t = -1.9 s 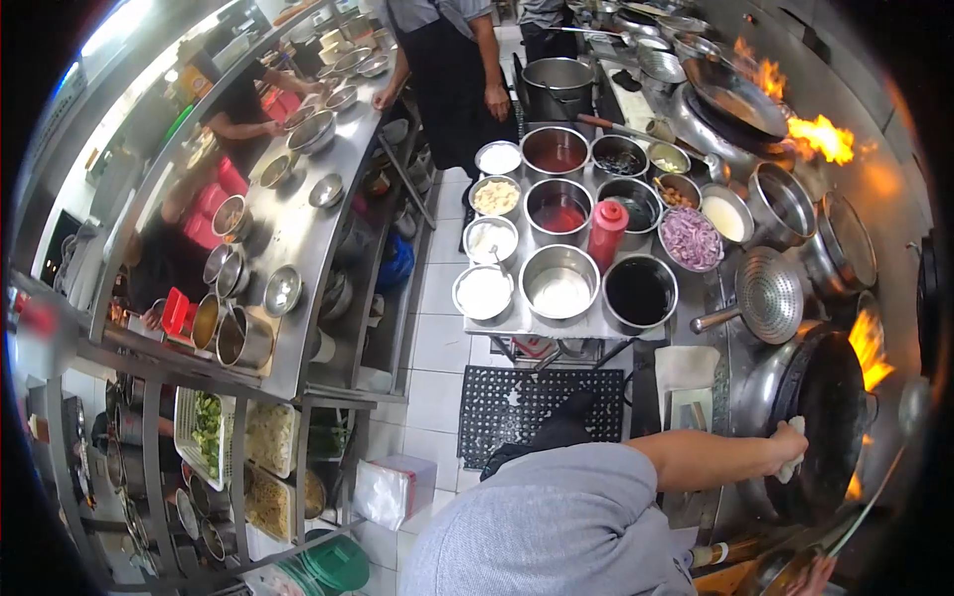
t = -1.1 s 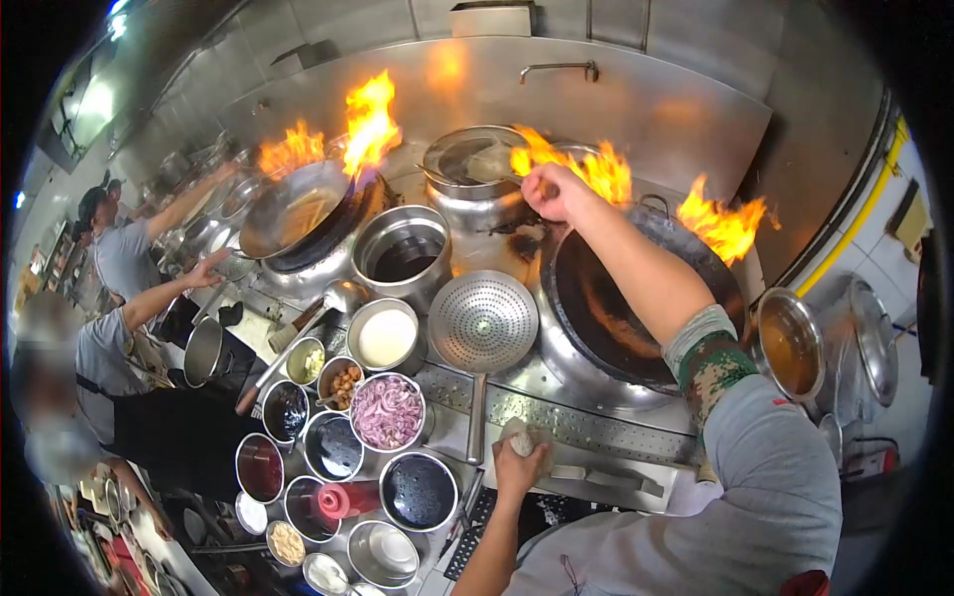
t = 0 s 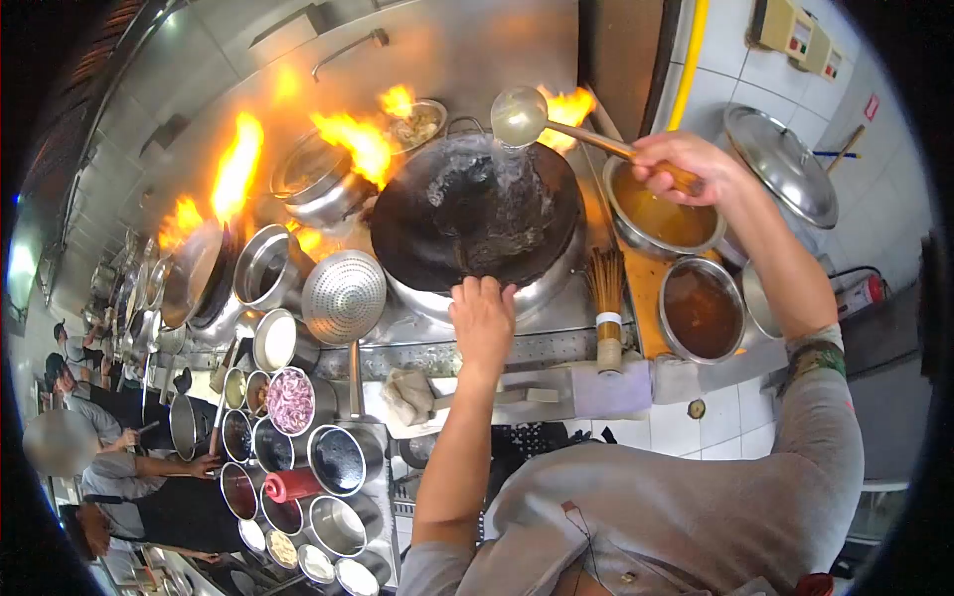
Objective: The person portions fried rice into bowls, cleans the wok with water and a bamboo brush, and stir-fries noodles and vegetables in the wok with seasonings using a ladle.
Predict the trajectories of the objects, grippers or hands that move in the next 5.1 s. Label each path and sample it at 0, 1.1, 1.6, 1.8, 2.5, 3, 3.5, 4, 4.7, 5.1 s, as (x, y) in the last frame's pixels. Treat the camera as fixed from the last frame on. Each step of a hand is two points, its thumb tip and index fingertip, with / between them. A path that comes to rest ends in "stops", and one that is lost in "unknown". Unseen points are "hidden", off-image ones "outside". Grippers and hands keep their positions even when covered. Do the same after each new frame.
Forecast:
long steel ladle with wooden handle: (574, 134) (663, 201) stops
off-white cloth: (407, 395) (407, 395) (407, 395) (407, 395) (407, 395) (407, 395) (407, 395) (438, 367) (412, 385) (410, 393)
perforated steel strainer: (344, 299) (349, 297) (341, 286) (337, 280) (340, 288) stops
bamboo wok brush: (607, 308) (618, 305) (558, 353) (382, 352) (425, 333) (420, 330) (578, 334) (607, 267) (552, 316) (456, 334)
left hand: (510, 290)/(497, 293) (360, 413)/(346, 396) (291, 362)/(287, 343) (270, 334)/(266, 321) (304, 371)/(295, 356) (327, 398)/(318, 380) (389, 407)/(361, 394) (447, 381)/(440, 357) (421, 400)/(403, 383) (431, 407)/(416, 395)
right hand: (637, 159)/(641, 163) (610, 366)/(632, 325) (573, 405)/(563, 383) (384, 393)/(378, 365) (433, 355)/(436, 347) (441, 356)/(433, 348) (601, 359)/(587, 348) (628, 280)/(635, 278) (563, 345)/(567, 340) (493, 357)/(486, 352)

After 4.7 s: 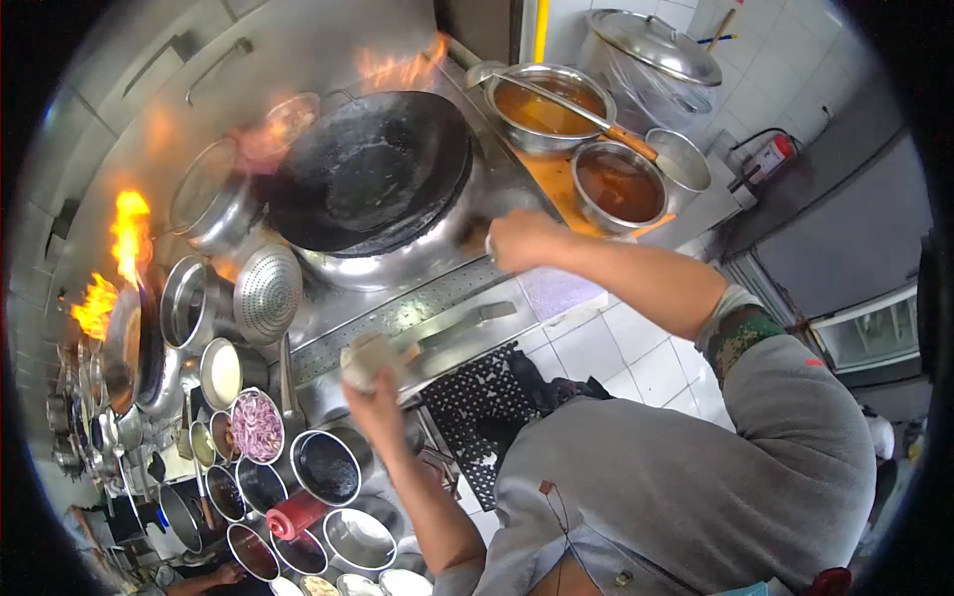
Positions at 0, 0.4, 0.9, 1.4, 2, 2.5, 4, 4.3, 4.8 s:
black wok: (370, 173) (370, 173) (370, 173) (370, 173) (370, 173) (370, 173) (380, 158) (379, 161) (337, 136)
off-white cloth: (370, 359) (371, 372) (379, 376) (367, 377) (382, 383) stops
perforated steel strainer: (268, 295) (268, 295) (268, 295) (268, 295) (300, 347) (300, 337) (301, 322) stops
bamboo wok brush: (484, 243) (392, 304) (547, 215) (555, 248) (516, 288) (472, 304) (351, 153) (462, 33) (585, 95)
left hand: (385, 370)/(359, 360) (398, 377)/(379, 372) (405, 383)/(383, 382) (397, 387)/(365, 385) (327, 421)/(314, 410) (346, 426)/(321, 407) (432, 218)/(419, 220) (457, 209)/(432, 221) (367, 151)/(337, 177)
right hand: (509, 255)/(510, 251) (442, 291)/(433, 291) (570, 192)/(577, 187) (593, 239)/(589, 230) (578, 271)/(561, 244) (538, 281)/(527, 279) (394, 174)/(367, 163) (490, 55)/(476, 48) (624, 176)/(611, 158)

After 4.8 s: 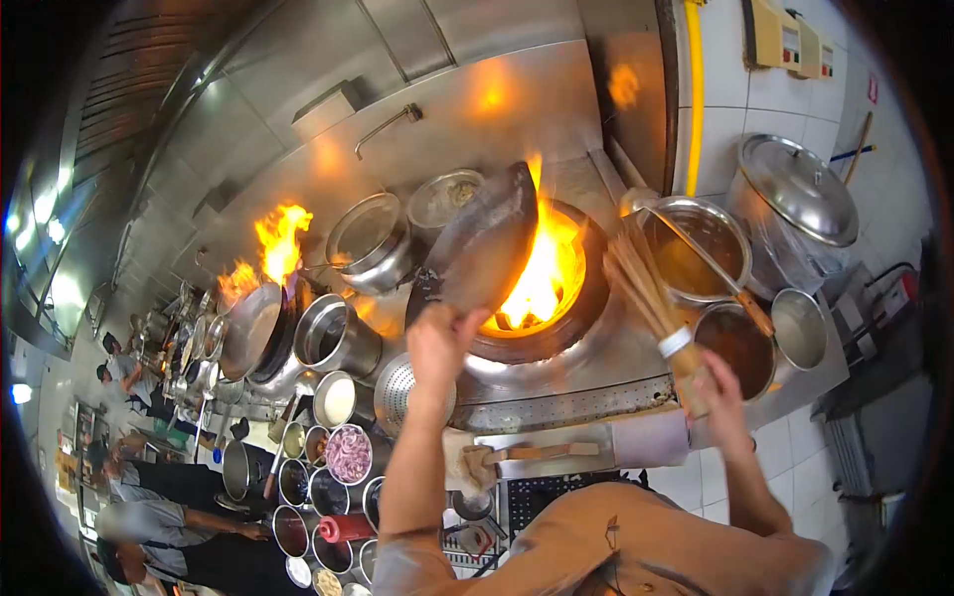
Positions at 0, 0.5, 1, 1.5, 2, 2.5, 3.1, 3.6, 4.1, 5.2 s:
black wok: (477, 256) (413, 212) (506, 282) (503, 287) (519, 274) (528, 264) (523, 275) (517, 322) (517, 284) (515, 287)
long steel ladle with wooden handle: (689, 247) (689, 247) (689, 247) (689, 247) (689, 247) (689, 247) (689, 247) (691, 244) (717, 262) (594, 312)
bamboo wok brush: (663, 320) (637, 367) (535, 121) (502, 187) (493, 281) (554, 314) (631, 359) (625, 390) stops
left hand: (483, 314)/(456, 327) (373, 187)/(366, 213) (524, 366)/(506, 368) (523, 363)/(505, 367) (539, 341)/(522, 339) (558, 323)/(534, 328) (549, 338)/(533, 333) (534, 396)/(523, 396) (540, 357)/(528, 357) (535, 362)/(529, 360)
right hand: (697, 378)/(699, 350) (671, 395)/(662, 388) (560, 164)/(562, 127) (509, 230)/(513, 210) (514, 301)/(512, 297) (566, 284)/(568, 276) (635, 401)/(652, 372) (733, 290)/(734, 274) (729, 334)/(734, 297) (612, 399)/(618, 361)

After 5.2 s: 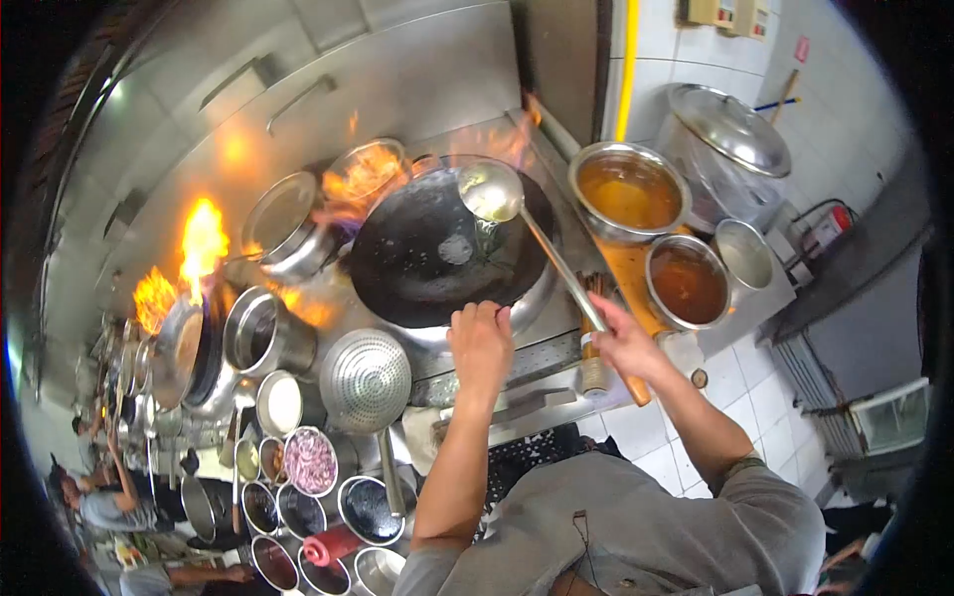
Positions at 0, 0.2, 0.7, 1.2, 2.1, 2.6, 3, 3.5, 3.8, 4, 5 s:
long steel ladle with wooden handle: (549, 256) (548, 221) (638, 186) stops
handful of sliced red onion: hidden hidden hidden (298, 494) (271, 458) (273, 455) hidden hidden hidden hidden hidden
left hand: (506, 313)/(497, 313) (508, 328)/(487, 308) (514, 460)/(488, 444) outside outside outside outside unknown
right hand: (593, 339)/(588, 300) (613, 313)/(597, 266) (625, 248)/(617, 217) (304, 505)/(273, 487) (264, 466)/(270, 460) (264, 449)/(265, 453) (335, 485)/(334, 470) outside outside outside outside

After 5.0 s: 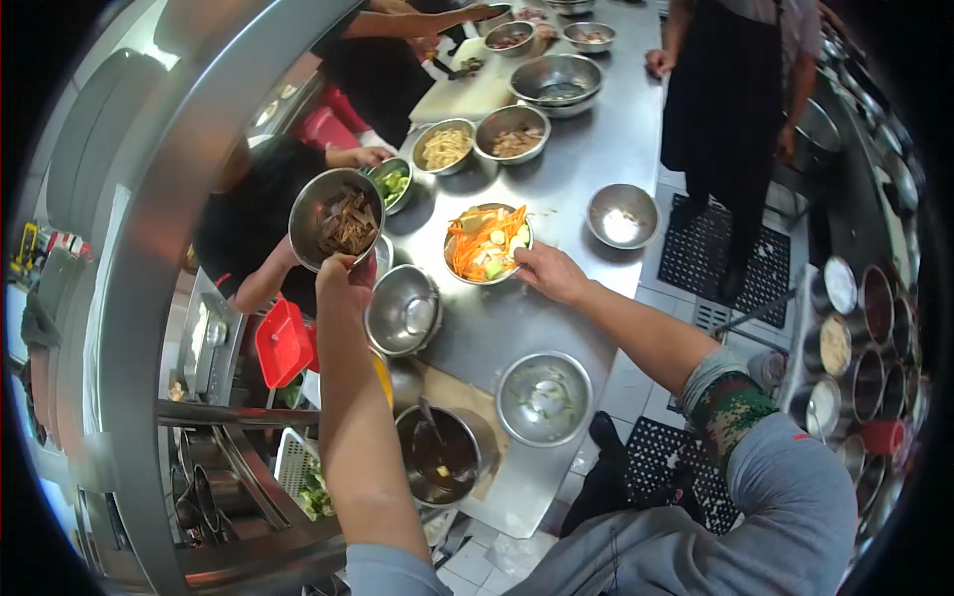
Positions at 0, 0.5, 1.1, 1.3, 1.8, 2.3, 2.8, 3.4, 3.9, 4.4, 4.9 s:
steel bowl for meat strips: (337, 219) (668, 205) hidden hidden hidden hidden (574, 391) hidden hidden hidden hidden
steel bowl for vegetables: (487, 244) (766, 353) hidden hidden hidden hidden (539, 396) hidden hidden hidden hidden
left hand: (352, 257)/(354, 243) (709, 333)/(684, 291) unknown
right hand: (516, 276)/(522, 265) (799, 469)/(809, 460) unknown

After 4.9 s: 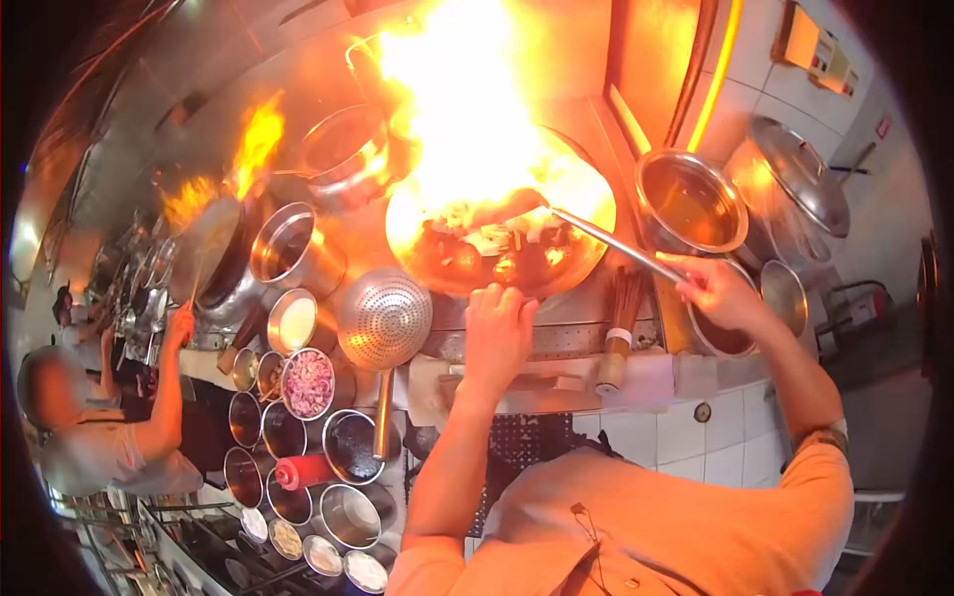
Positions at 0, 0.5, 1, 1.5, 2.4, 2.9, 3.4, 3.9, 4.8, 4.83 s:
black wok: (499, 216) (531, 184) (531, 184) (531, 184) (503, 205) (502, 231) (506, 229) (505, 203) (495, 207) (495, 207)
long steel ladle with wooden handle: (604, 238) (467, 304) (332, 532) (334, 538) (559, 207) (600, 216) (599, 236) (593, 238) (793, 339) (792, 337)
left hand: (532, 305)/(520, 304) (474, 524)/(442, 501) outside outside (534, 299)/(517, 296) (521, 344)/(510, 342) (509, 330)/(498, 324) (518, 298)/(507, 295) (540, 299)/(528, 300) (539, 298)/(527, 299)
right hand: (685, 288)/(662, 258) (549, 427)/(524, 373) (365, 587)/(346, 560) (351, 592)/(340, 569) (639, 260)/(608, 226) (687, 260)/(656, 227) (684, 284)/(648, 253) (654, 338)/(642, 290) (787, 374)/(798, 355) (790, 371)/(796, 355)

